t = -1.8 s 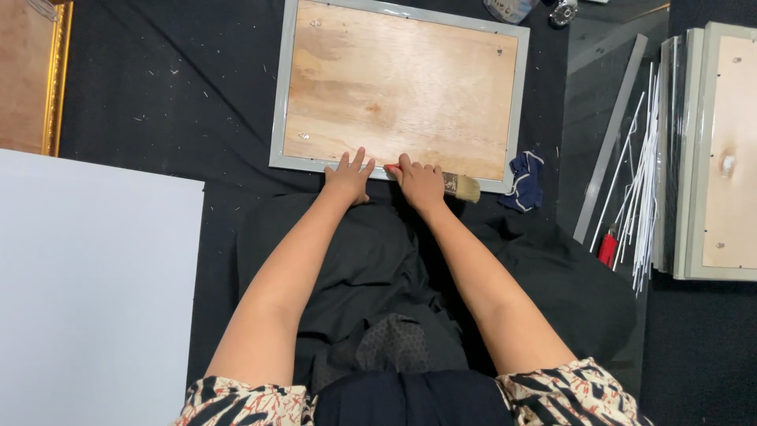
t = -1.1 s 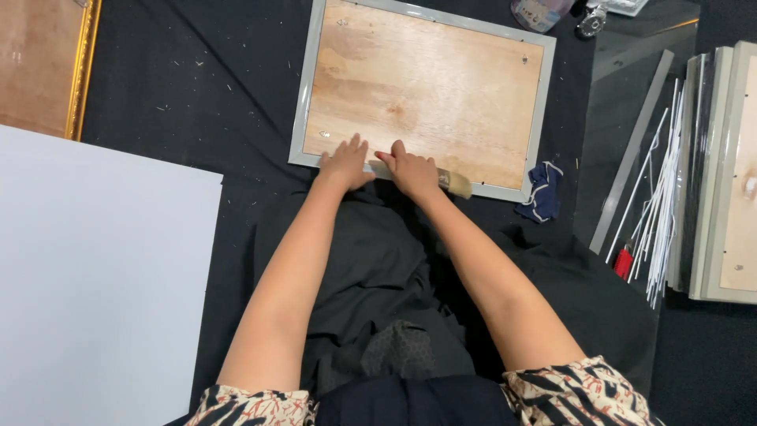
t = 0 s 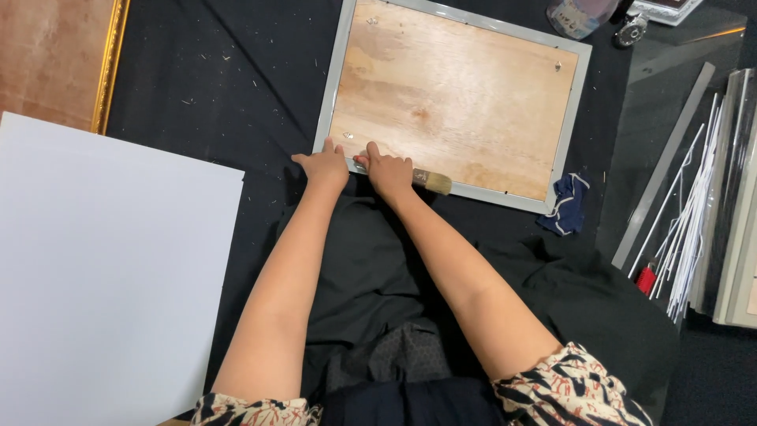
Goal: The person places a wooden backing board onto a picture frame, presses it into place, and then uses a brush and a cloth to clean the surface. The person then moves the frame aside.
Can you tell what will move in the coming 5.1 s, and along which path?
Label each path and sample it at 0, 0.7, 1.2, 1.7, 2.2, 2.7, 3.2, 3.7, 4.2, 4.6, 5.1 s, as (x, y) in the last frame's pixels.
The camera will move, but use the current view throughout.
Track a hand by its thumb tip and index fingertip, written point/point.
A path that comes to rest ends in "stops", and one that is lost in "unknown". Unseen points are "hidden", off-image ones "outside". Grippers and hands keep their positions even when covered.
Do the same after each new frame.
paintbrush with red-tipped handle: (407, 175) (395, 150) (386, 147) (388, 148) (390, 141) (390, 132) (416, 40) (394, 13) (410, 61) (448, 35) (449, 25)
left hand: (326, 180)/(339, 148) (342, 139)/(330, 117) (340, 136)/(337, 115) (340, 137)/(337, 121) (339, 146)/(337, 114) (350, 140)/(339, 117) (396, 155)/(372, 103) (394, 153)/(371, 101) (392, 151)/(371, 102) (398, 152)/(369, 97) (400, 150)/(370, 95)
right hand: (359, 159)/(373, 158) (350, 127)/(363, 128) (347, 125)/(346, 120) (346, 126)/(348, 123) (349, 123)/(353, 121) (355, 116)/(363, 116) (373, 36)/(374, 41) (363, 38)/(364, 33) (375, 48)/(373, 41) (409, 6)/(410, 18) (408, 0)/(410, 13)

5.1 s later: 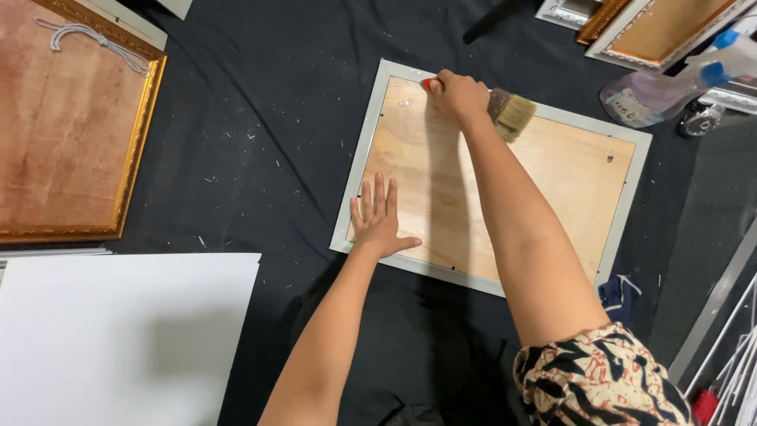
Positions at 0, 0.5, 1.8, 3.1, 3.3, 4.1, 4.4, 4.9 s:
paintbrush with red-tipped handle: (483, 104) (479, 102) (572, 130) (561, 150) (601, 172) (668, 173) (678, 163) (668, 175)
left hand: (420, 241)/(392, 181) (419, 240)/(392, 180) (423, 243)/(396, 180) (424, 242)/(397, 179) (422, 244)/(402, 185) (489, 267)/(480, 205) stops
right hand: (439, 79)/(440, 89) (435, 86)/(440, 91) (517, 104)/(520, 107) (516, 121)/(526, 119) (548, 143)/(558, 142) (624, 135)/(623, 136) (621, 137)/(621, 139) (610, 146)/(626, 148)

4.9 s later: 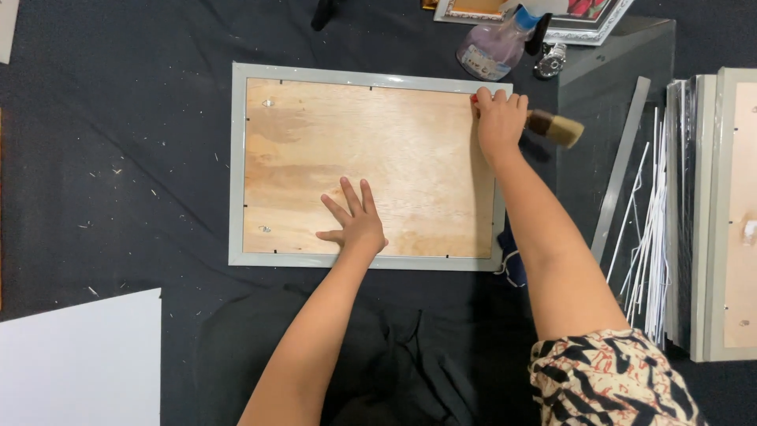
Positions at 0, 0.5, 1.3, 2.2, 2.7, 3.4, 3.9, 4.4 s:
paintbrush with red-tipped handle: (530, 120) (511, 188) (498, 195) (524, 231) (500, 278) (499, 277) (504, 278) (535, 292)
left hand: (385, 245)/(362, 186) (385, 247)/(363, 187) (386, 249)/(363, 189) (386, 252)/(364, 192) (384, 249)/(362, 200) (385, 249)/(363, 200) (384, 253)/(362, 205) (233, 234)/(229, 225)
right hand: (476, 103)/(489, 102) (510, 135)/(523, 142) (499, 140)/(508, 146) (533, 179)/(531, 182) (502, 233)/(505, 235) (496, 235)/(501, 240) (495, 234)/(505, 232) (543, 253)/(562, 245)

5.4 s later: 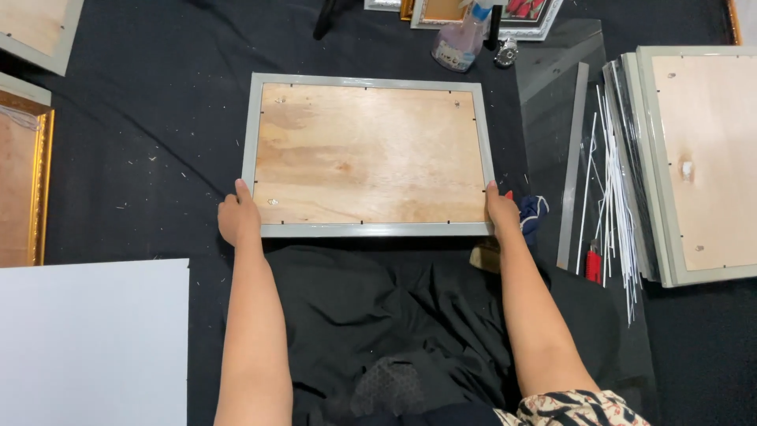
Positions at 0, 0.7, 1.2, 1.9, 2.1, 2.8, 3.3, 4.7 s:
grey picture frame with wooden backing: (370, 151) (392, 168) (374, 161) (365, 154) (368, 154) (361, 157) (359, 151) (359, 139)
paintbrush with red-tipped handle: (494, 234) (523, 255) (495, 237) (491, 233) (523, 220) (349, 210) (402, 204) (512, 138)
left hand: (237, 181)/(238, 200) (261, 198)/(253, 212) (257, 195)/(247, 209) (234, 182)/(245, 198) (220, 189)/(254, 198) (212, 191)/(260, 198) (218, 187)/(258, 196) (233, 167)/(252, 184)
right hand: (488, 180)/(490, 201) (519, 214)/(519, 221) (488, 192)/(489, 197) (497, 211)/(513, 210) (533, 198)/(550, 197) (355, 202)/(362, 201) (412, 198)/(416, 193) (506, 126)/(511, 131)

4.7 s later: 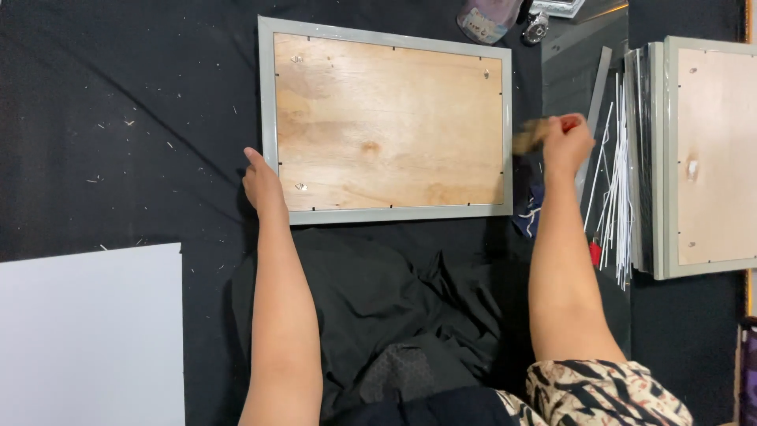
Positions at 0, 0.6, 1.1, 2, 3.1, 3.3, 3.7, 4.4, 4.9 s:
grey picture frame with wooden backing: (389, 123) (387, 119) (383, 117) (386, 116) (393, 133) (395, 138) (392, 139) (407, 137) (402, 137)
paintbrush with red-tipped handle: (545, 130) (405, 100) (284, 54) (517, 48) (567, 186) (565, 190) stops
navy cloth with white trim: (530, 213) (530, 213) (530, 213) (530, 213) (530, 213) (530, 213) (530, 213) (534, 197) (260, 157)
left hand: (245, 149)/(261, 166) (238, 141)/(260, 159) (234, 140)/(254, 152) (237, 134)/(255, 148) (267, 151)/(263, 167) (278, 161)/(267, 169) (274, 168)/(267, 169) (248, 173)/(270, 147) (209, 201)/(269, 155)
right hand: (543, 118)/(547, 124) (420, 91)/(424, 91) (301, 38)/(302, 40) (514, 24)/(523, 29) (559, 211)/(557, 199) (532, 225)/(553, 226) (567, 217)/(564, 218) (557, 190)/(547, 190) (250, 175)/(249, 166)

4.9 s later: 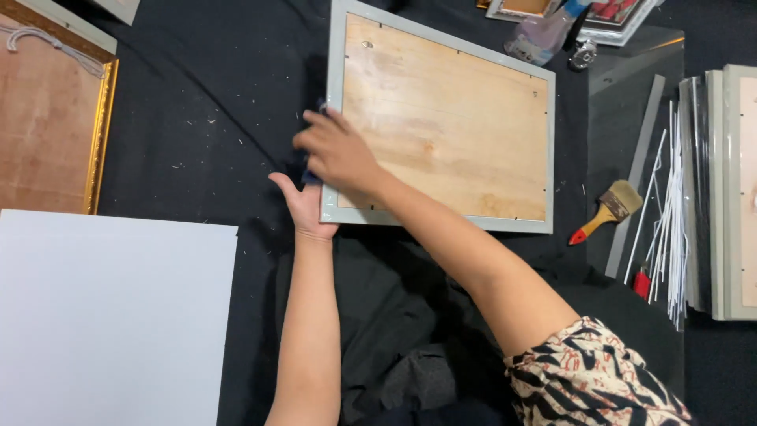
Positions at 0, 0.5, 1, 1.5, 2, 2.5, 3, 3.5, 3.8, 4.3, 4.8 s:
grey picture frame with wooden backing: (445, 133) (423, 111) (421, 109) (409, 102) (408, 101) (414, 111) (425, 120) (431, 124) (431, 124) (431, 135) (453, 138)
navy cloth with white trim: (317, 144) (315, 137) (314, 145) outside (398, 3) (493, 54) (497, 56) (524, 75) (555, 98) (541, 222) (469, 228)
left hand: (272, 175)/(326, 142) (265, 169)/(321, 137) (268, 171)/(322, 137) (304, 158)/(317, 124) (321, 168)/(317, 124) (313, 172)/(306, 131) (316, 176)/(305, 134) (321, 180)/(306, 137) (322, 178)/(309, 135) (324, 183)/(312, 136) (343, 193)/(328, 146)
right hand: (309, 155)/(308, 149) (314, 160)/(309, 150) (314, 163)/(304, 153) outside outside/(404, 10) (490, 47)/(487, 46) (503, 56)/(498, 52) (532, 84)/(532, 69) (552, 117)/(554, 97) (540, 231)/(543, 217) (464, 232)/(476, 228)

